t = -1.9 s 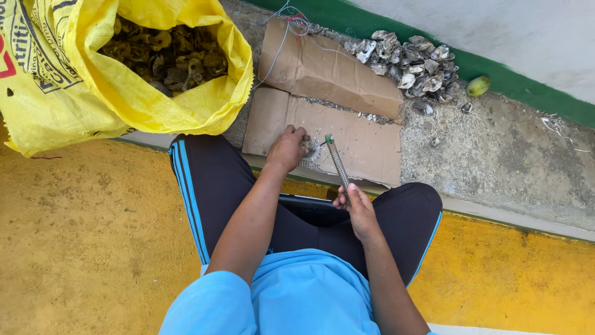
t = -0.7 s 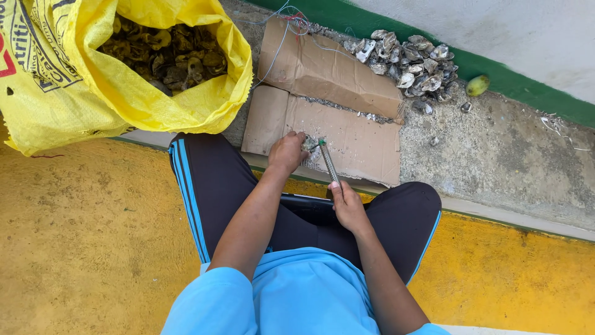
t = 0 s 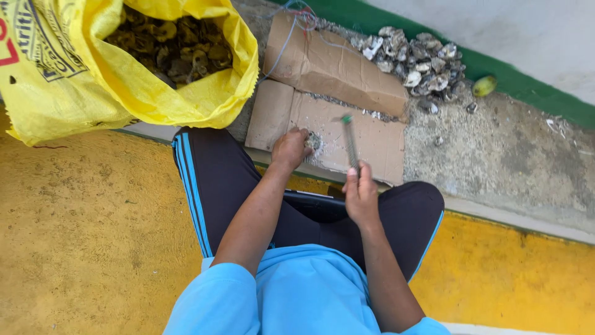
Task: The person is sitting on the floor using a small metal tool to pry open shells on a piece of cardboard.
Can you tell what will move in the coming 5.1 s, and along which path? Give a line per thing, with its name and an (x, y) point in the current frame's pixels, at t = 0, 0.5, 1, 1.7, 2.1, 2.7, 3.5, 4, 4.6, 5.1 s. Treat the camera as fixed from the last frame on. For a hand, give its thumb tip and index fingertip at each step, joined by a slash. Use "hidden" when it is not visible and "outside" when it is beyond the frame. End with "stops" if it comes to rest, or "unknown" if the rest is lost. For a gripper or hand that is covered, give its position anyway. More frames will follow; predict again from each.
metal rod tool with green tip and nail: (351, 144) (352, 154) (365, 151) (343, 159) (341, 158) (348, 159) (335, 168) (339, 157) (344, 161) (346, 163)
small grey-white oyster shell: (311, 141) (311, 143) (313, 147) (311, 144) (310, 149) (310, 148) (307, 147) (308, 146) (309, 149) (309, 154)
left hand: (310, 154)/(305, 142) (310, 153)/(305, 141) (310, 155)/(305, 144) (310, 154)/(305, 141) (308, 161)/(310, 143) (303, 144)/(312, 134) (305, 147)/(304, 137) (305, 146)/(301, 137) (302, 148)/(298, 139) (301, 150)/(297, 141)
right hand: (347, 174)/(347, 169) (357, 175)/(364, 166) (351, 176)/(358, 167) (343, 176)/(349, 167) (348, 179)/(343, 178) (355, 182)/(348, 180) (346, 187)/(345, 186) (344, 183)/(346, 176) (349, 187)/(351, 178) (345, 193)/(346, 187)

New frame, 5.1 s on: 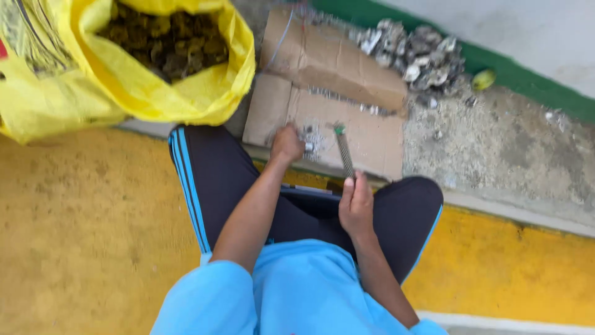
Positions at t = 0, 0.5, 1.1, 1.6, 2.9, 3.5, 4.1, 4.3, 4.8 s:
metal rod tool with green tip and nail: (345, 154) (335, 156) (345, 145) (333, 145) (324, 155) (340, 144) (342, 134) (340, 145) (395, 146)
small grey-white oyster shell: (307, 145) (305, 150) (304, 146) (302, 142) (302, 140) (303, 143) (303, 136) (304, 141) (299, 133)
left hand: (299, 141)/(295, 132) (299, 141)/(294, 132) (301, 147)/(291, 145) (300, 144)/(289, 142) (301, 139)/(289, 140) (300, 140)/(294, 141) (300, 141)/(290, 140) (301, 140)/(292, 142) (304, 138)/(300, 125)
right hand: (344, 184)/(345, 178) (336, 182)/(341, 175) (345, 175)/(349, 168) (339, 169)/(342, 162) (339, 169)/(342, 162) (341, 170)/(345, 161) (348, 168)/(352, 159) (347, 168)/(348, 162) (394, 172)/(399, 165)

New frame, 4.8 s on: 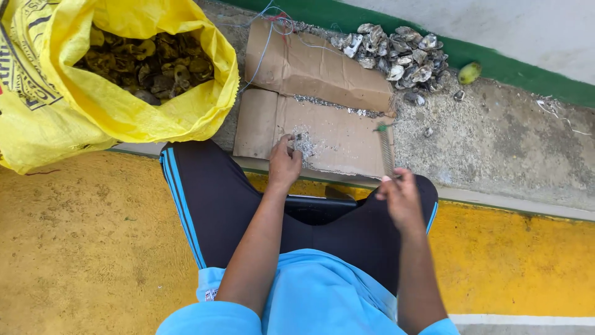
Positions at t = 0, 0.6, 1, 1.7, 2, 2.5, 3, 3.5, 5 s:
metal rod tool with green tip and nail: (386, 153) (441, 184) (466, 197) (447, 197) (480, 175) (351, 164) (335, 157) (323, 163) (312, 160)
left hand: (297, 152)/(292, 139) (297, 158)/(285, 140) (300, 158)/(283, 148) (291, 152)/(285, 154) (285, 149)/(283, 151) (285, 145)/(302, 136) (287, 156)/(288, 140) (290, 149)/(280, 141) (292, 164)/(287, 146)
right hand: (388, 178)/(392, 171) (444, 199)/(445, 200) (451, 209)/(453, 204) (443, 207)/(443, 210) (461, 189)/(461, 191) (356, 189)/(348, 191) (338, 176)/(332, 178) (330, 183)/(324, 185) (319, 181)/(317, 180)

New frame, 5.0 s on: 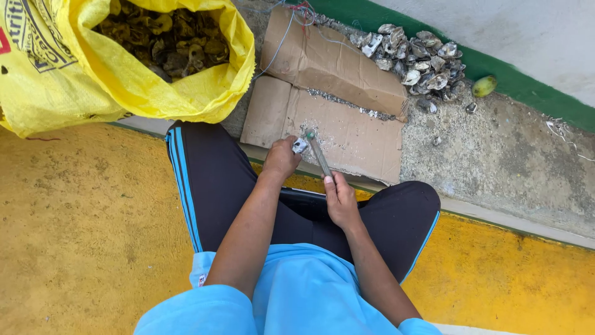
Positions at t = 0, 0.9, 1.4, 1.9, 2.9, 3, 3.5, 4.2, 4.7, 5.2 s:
metal rod tool with green tip and nail: (320, 155) (326, 153) (319, 154) (316, 157) (321, 158) (322, 158) (320, 159) (336, 157) (330, 156) (320, 158)
right hand: (325, 178)/(323, 177) (330, 177)/(326, 174) (329, 175)/(327, 175) (328, 175)/(328, 176) (329, 177)/(328, 176) (330, 177)/(329, 176) (334, 179)/(333, 177) stops

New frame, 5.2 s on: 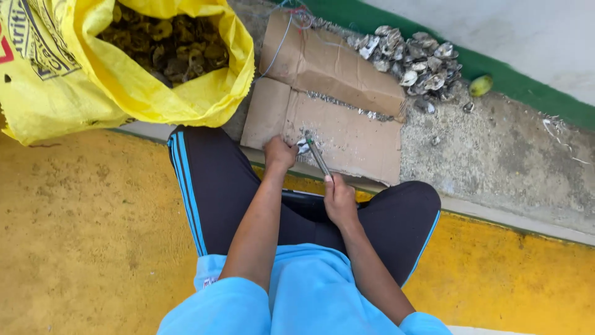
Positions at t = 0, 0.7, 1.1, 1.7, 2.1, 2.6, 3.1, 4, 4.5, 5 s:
metal rod tool with green tip and nail: (318, 157) (343, 149) (318, 159) (323, 159) (336, 152) (329, 159) (323, 158) (338, 153) (374, 139) (359, 151)
right hand: (333, 176)/(333, 173) (339, 174)/(338, 170) (335, 176)/(335, 175) (333, 177)/(332, 181) (338, 178)/(335, 178) (333, 181)/(335, 176) (331, 179)/(332, 176) (340, 175)/(339, 178) (368, 170)/(364, 164) (361, 178)/(356, 171)

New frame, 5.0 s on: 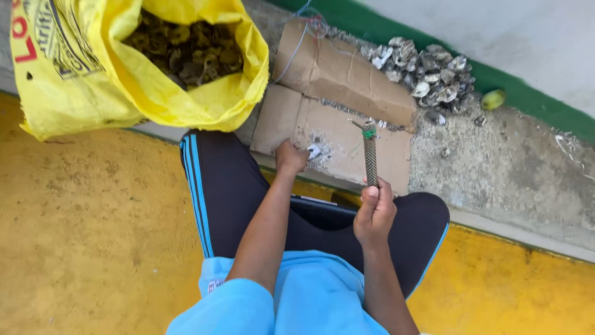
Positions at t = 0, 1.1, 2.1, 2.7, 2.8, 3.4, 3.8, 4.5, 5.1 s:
metal rod tool with green tip and nail: (370, 158) (350, 159) (365, 166) (371, 169) (371, 168) (376, 173) (424, 183) (387, 186) (530, 230)
small grey-white oyster shell: (313, 151) (313, 158) (313, 150) (307, 142) (313, 140) (318, 150) (363, 124) (333, 189) (329, 193)
left hand: (307, 151)/(298, 148) (307, 152)/(295, 150) (310, 154)/(302, 145) (312, 145)/(310, 147) (315, 145)/(313, 149) (323, 152)/(320, 156) (373, 133)/(365, 121) (347, 195)/(351, 181) (340, 199)/(338, 188)
right hand: (371, 185)/(366, 178) (352, 186)/(357, 180) (376, 189)/(366, 190) (383, 194)/(371, 195) (381, 194)/(371, 194) (386, 200)/(376, 198) (427, 211)/(418, 208) (398, 212)/(387, 218) (501, 238)/(489, 234)

